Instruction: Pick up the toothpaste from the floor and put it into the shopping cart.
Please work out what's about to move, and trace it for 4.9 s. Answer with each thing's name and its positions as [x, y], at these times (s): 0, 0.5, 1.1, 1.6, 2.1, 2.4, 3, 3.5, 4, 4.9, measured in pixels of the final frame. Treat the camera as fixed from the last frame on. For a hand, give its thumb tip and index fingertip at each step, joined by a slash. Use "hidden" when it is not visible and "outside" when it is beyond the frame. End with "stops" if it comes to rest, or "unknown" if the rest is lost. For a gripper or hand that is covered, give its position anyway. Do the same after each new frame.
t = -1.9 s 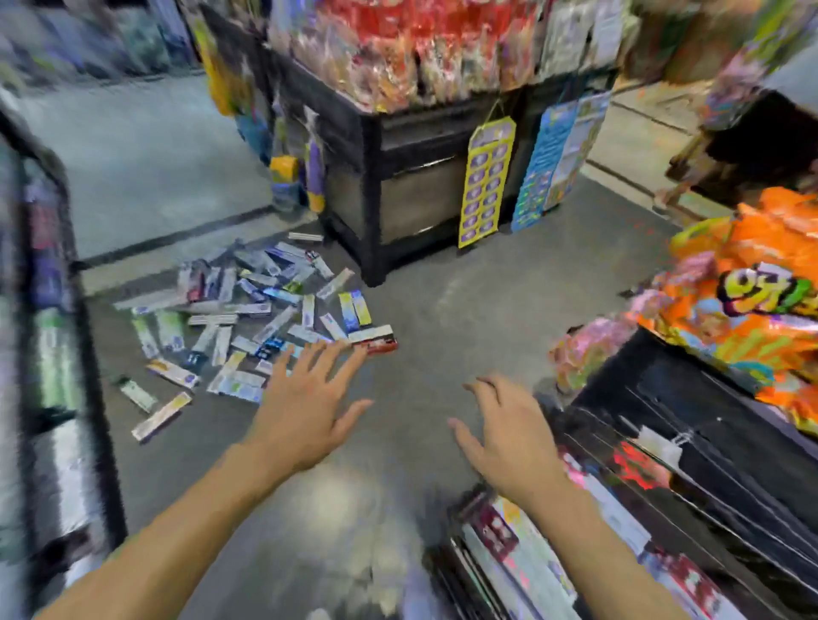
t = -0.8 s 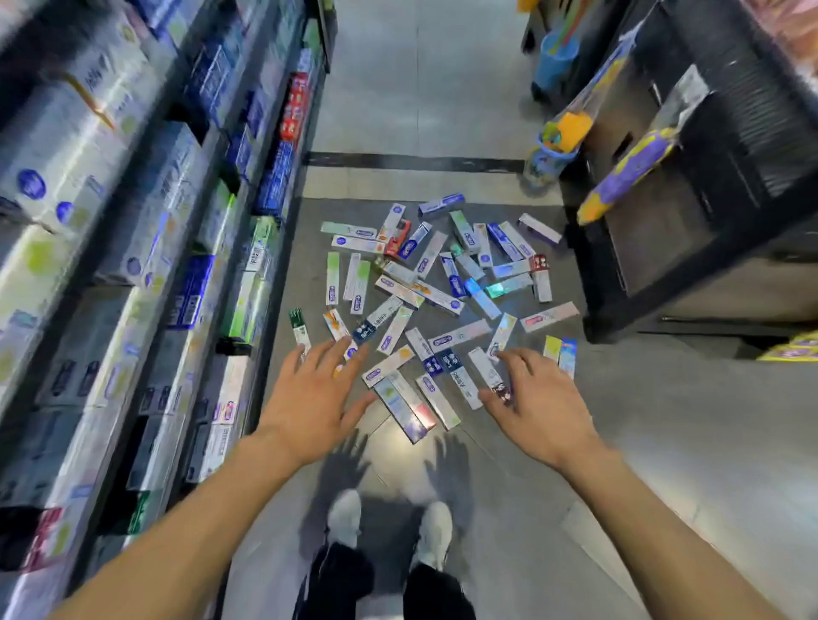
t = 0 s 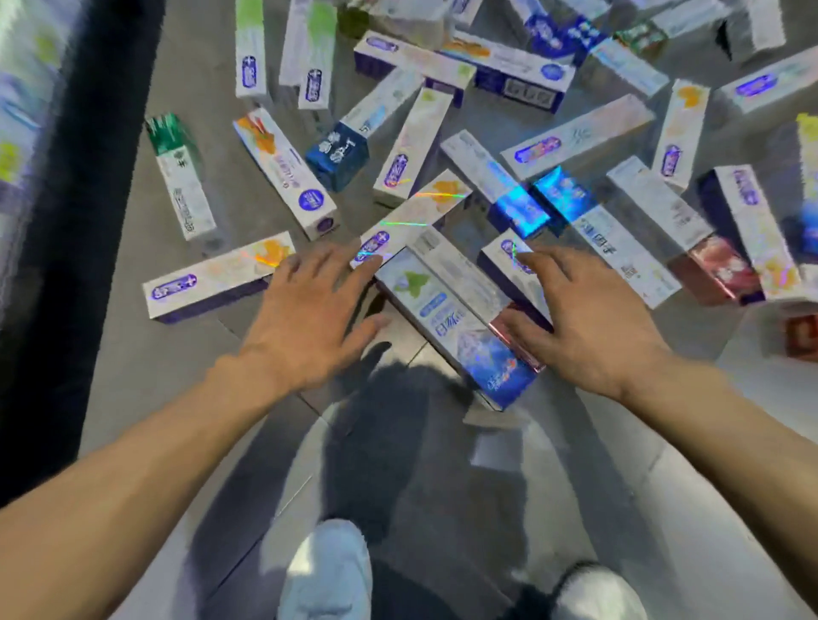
blue Crest mint toothpaste box: [454, 327] [454, 327] [440, 338] [433, 340] [432, 285] [366, 70] hidden hidden hidden hidden
white and maroon toothpaste box: [473, 291] [464, 282] [529, 300] [575, 314] [538, 263] outside hidden hidden hidden hidden
left hand: [380, 316]/[364, 267] [394, 358]/[383, 308] [435, 320]/[394, 307] [461, 325]/[422, 317] [452, 252]/[425, 232] outside unknown
right hand: [502, 315]/[527, 265] [465, 320]/[488, 281] [547, 295]/[543, 268] [565, 314]/[587, 284] [535, 265]/[556, 227] [577, 22]/outside unknown

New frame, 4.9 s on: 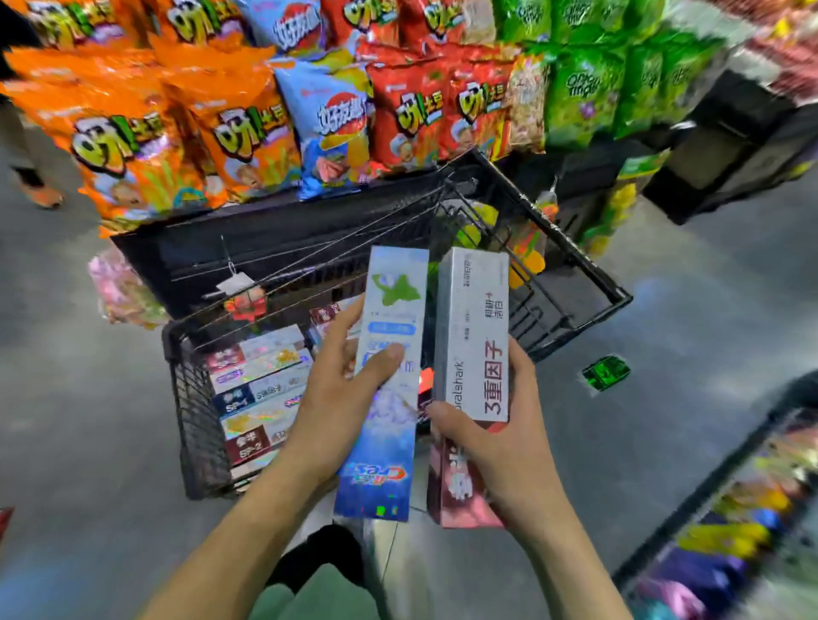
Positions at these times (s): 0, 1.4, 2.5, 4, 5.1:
blue Crest mint toothpaste box: [383, 384] [336, 309] [357, 340] [363, 336] [307, 322]
white and maroon toothpaste box: [470, 386] [390, 374] [409, 406] [421, 407] [421, 407]
left hand: [402, 350]/[379, 301] [329, 346]/[279, 369] [322, 358]/[288, 377] [331, 354]/[295, 368] [301, 359]/[275, 337]
right hand: [434, 417]/[480, 340] [411, 384]/[381, 353] [420, 403]/[396, 392] [384, 407]/[376, 406] [355, 337]/[349, 322]

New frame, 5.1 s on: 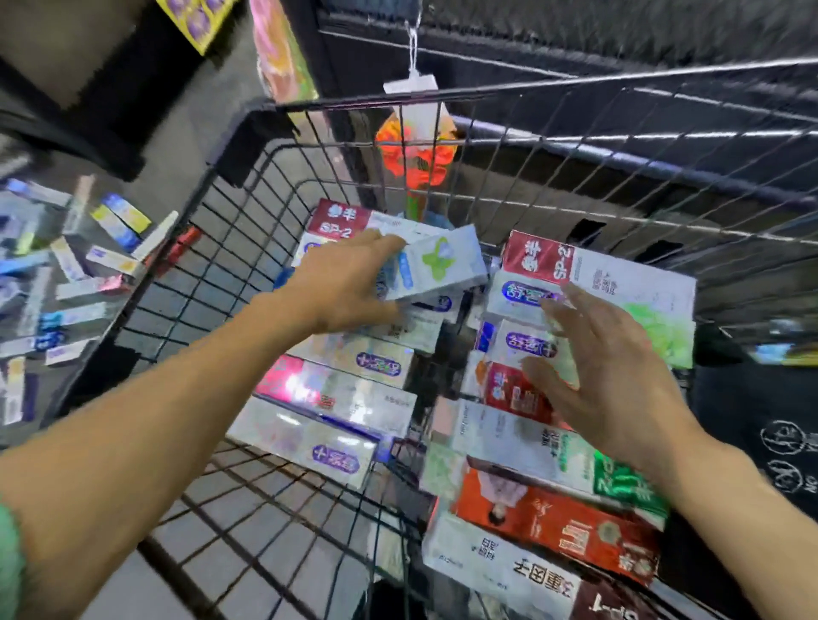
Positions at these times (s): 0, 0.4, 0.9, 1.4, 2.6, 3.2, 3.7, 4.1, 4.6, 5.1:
blue Crest mint toothpaste box: [403, 268] [399, 212] [347, 205] [347, 205] hidden hidden hidden hidden hidden hidden
left hand: [406, 312]/[402, 238] [411, 256]/[429, 191] [343, 239]/[397, 189] [256, 259]/[256, 163] unknown
right hand: [529, 359]/[550, 309] [496, 340]/[521, 294] [453, 329]/[481, 278] [389, 278]/[438, 221] unknown

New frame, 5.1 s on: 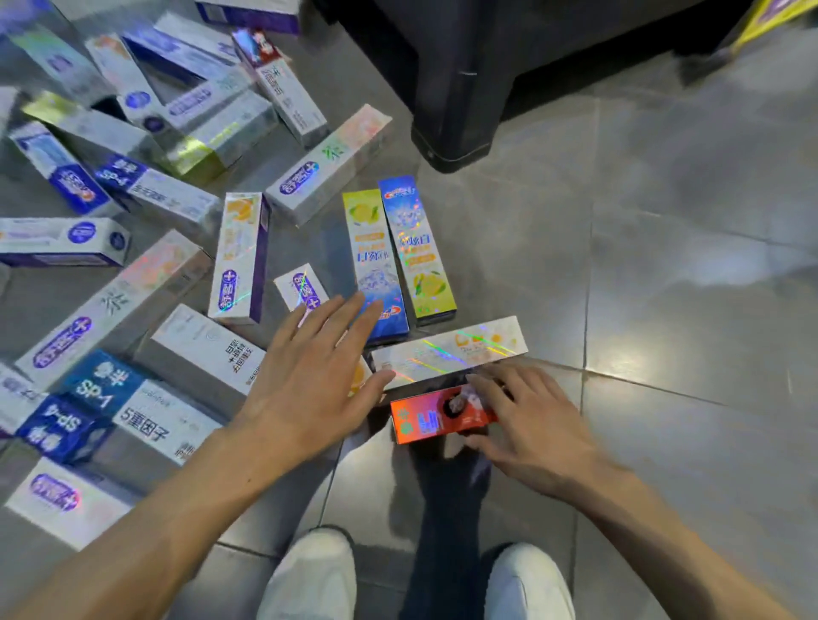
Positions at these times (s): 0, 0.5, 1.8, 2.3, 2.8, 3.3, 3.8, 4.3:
red Canban toothpaste box: [450, 412] [468, 399] [620, 308] hidden hidden hidden hidden hidden
white and purple toothpaste box with orange fruit: [450, 352] [450, 352] [461, 271] hidden hidden hidden hidden hidden
left hand: [388, 371]/[370, 310] [393, 369]/[380, 316] [530, 242]/[488, 216] unknown
right hand: [470, 440]/[477, 386] [494, 436]/[501, 396] [593, 297]/[639, 269] unknown

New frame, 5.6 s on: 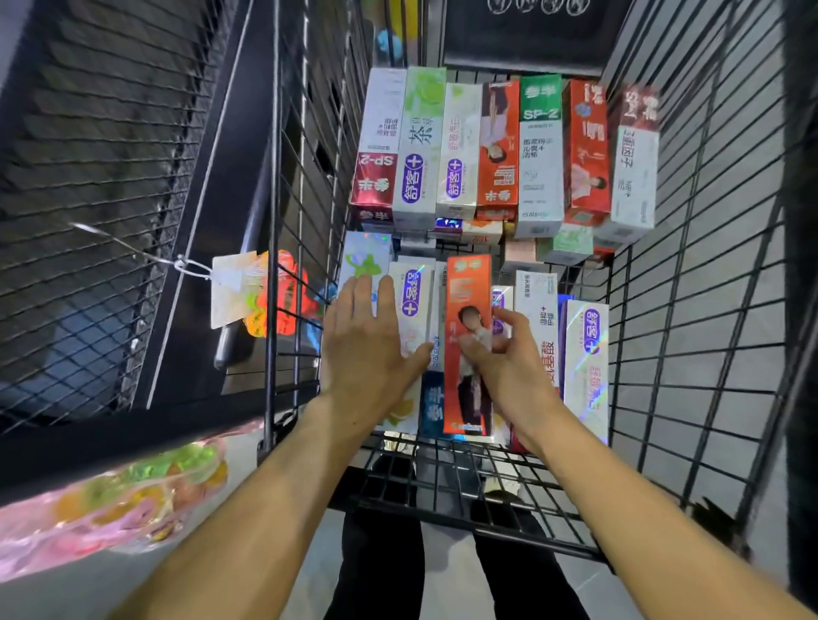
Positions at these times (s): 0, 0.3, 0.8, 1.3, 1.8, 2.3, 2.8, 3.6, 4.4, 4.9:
red Canban toothpaste box: [468, 345] [449, 348] [444, 355] stops
left hand: [428, 346]/[380, 287] [421, 335]/[381, 276] [423, 311]/[384, 249] unknown
right hand: [462, 333]/[484, 310] [450, 321]/[461, 345] [485, 335]/[496, 315] unknown

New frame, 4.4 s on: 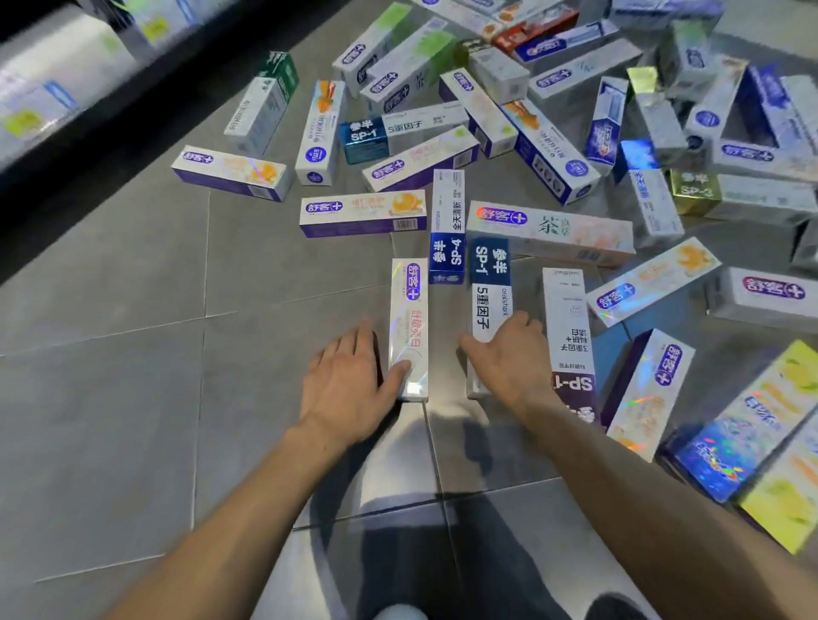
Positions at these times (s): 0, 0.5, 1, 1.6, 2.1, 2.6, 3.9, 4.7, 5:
white Saky toothpaste box with pink lettering: [409, 329] [408, 326] [355, 234] hidden hidden hidden hidden hidden hidden
white and blue SP-1 toothpaste box: [489, 314] [535, 302] [555, 230] hidden hidden hidden hidden hidden hidden
left hand: [403, 358]/[367, 321] [432, 326]/[388, 325] [406, 211]/[331, 178] unknown
right hand: [465, 335]/[507, 326] [513, 326]/[557, 303] [513, 253]/[546, 210] unknown

